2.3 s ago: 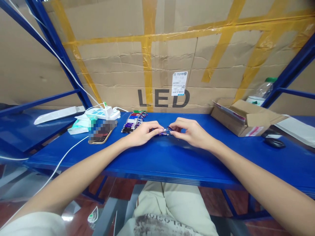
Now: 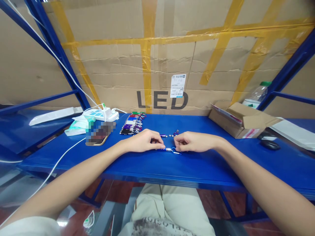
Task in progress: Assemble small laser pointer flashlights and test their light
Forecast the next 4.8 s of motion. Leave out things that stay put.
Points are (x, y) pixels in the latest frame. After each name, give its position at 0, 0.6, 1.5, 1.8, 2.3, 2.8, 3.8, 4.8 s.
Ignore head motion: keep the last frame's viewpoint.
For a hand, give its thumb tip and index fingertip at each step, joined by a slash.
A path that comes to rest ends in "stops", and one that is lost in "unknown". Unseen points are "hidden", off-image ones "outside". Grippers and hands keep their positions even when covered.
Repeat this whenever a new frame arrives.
purple laser pointer body: (163, 136) (163, 136) (160, 135) (159, 132) (159, 130) (159, 131) (161, 132) (162, 134)
left hand: (167, 148)/(164, 148) (162, 137)/(161, 138) (159, 135)/(158, 135) (160, 134)/(158, 133) (160, 133)/(161, 131) (161, 134)/(161, 132) (163, 137)/(162, 134) (164, 138)/(164, 135)
right hand: (177, 150)/(182, 151) (170, 136)/(165, 134) (169, 141)/(169, 138) (169, 142)/(171, 139) (171, 136)/(167, 136) (171, 139)/(169, 137) (174, 138)/(169, 136) (175, 139)/(168, 133)

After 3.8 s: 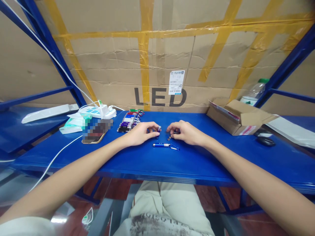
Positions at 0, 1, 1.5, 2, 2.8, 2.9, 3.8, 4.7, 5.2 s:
left hand: (161, 134)/(160, 131) (162, 135)/(162, 132) (161, 137)/(163, 133) (162, 137)/(163, 134) (164, 139)/(164, 136) (164, 139)/(165, 136) (162, 134)/(165, 132) (162, 133)/(167, 131) (162, 135)/(165, 132)
right hand: (172, 135)/(167, 133) (173, 137)/(166, 131) (172, 137)/(165, 130) (170, 130)/(165, 122) (166, 132)/(162, 123) (166, 131)/(162, 123) (170, 128)/(165, 120) (172, 131)/(165, 125) (172, 136)/(164, 130)

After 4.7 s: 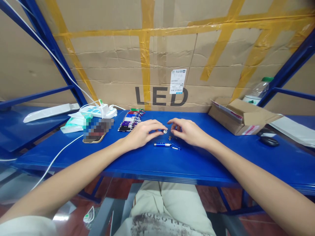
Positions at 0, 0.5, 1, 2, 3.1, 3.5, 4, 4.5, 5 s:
silver button battery: (170, 138) (170, 138) (170, 138) (170, 138) (168, 139) (169, 131) (166, 130) hidden hidden
left hand: (163, 133)/(168, 131) (163, 135)/(166, 132) (163, 135)/(165, 132) (165, 137)/(165, 135) (160, 130)/(162, 128) (162, 133)/(163, 130) (164, 135)/(165, 133) (164, 134)/(165, 131) (161, 130)/(163, 128)
right hand: (174, 130)/(167, 125) (173, 136)/(165, 130) (171, 138)/(164, 133) (168, 131)/(162, 123) (169, 140)/(161, 132) (170, 130)/(163, 121) (168, 130)/(163, 121) (168, 128)/(164, 123) (178, 120)/(175, 119)

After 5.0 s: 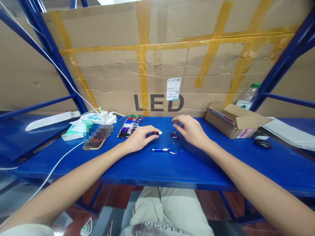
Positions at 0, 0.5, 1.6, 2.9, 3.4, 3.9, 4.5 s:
purple end cap with clip: (174, 136) (174, 135) (167, 132) (165, 134) (165, 135) (163, 131) (165, 133)
right hand: (175, 125)/(172, 124) (176, 132)/(175, 133) (167, 132)/(167, 134) (163, 134)/(167, 134) (163, 134)/(166, 133) (163, 132)/(163, 131) (164, 133)/(163, 132)

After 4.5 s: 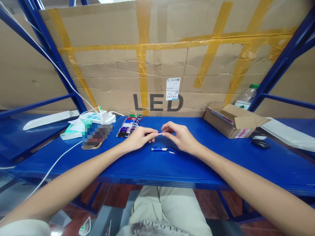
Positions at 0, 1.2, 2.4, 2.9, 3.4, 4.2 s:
right hand: (163, 133)/(162, 132) (171, 137)/(174, 137) (171, 130)/(172, 133) (165, 133)/(170, 135) (165, 134)/(162, 130) (164, 135)/(164, 134)

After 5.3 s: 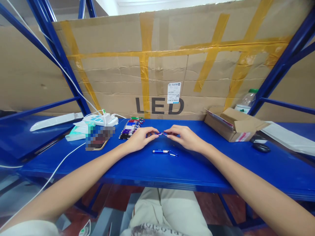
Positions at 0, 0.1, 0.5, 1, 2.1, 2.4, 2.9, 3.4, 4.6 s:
blue laser pointer with clip: (162, 151) (162, 151) (162, 151) (162, 151) (161, 149) (159, 146) (156, 145) (156, 144) (162, 137)
purple laser pointer body: (159, 134) (159, 135) (161, 141) (161, 144) (159, 146) (157, 144) (155, 142) (154, 142) (159, 144)
purple end cap with clip: (165, 134) (165, 134) (168, 140) (169, 143) (169, 145) (167, 143) (164, 143) (163, 143) (168, 142)
left hand: (158, 135)/(160, 134) (159, 137)/(159, 135) (160, 141)/(160, 141) (160, 145)/(161, 145) (162, 150)/(161, 147) (159, 147)/(157, 144) (157, 146)/(156, 143) (157, 146)/(155, 142) (158, 132)/(158, 134)
right hand: (167, 136)/(162, 134) (167, 137)/(163, 136) (169, 138)/(169, 142) (170, 143)/(173, 146) (169, 145)/(177, 147) (169, 142)/(175, 145) (169, 141)/(172, 142) (164, 145)/(165, 143) (165, 138)/(163, 138)

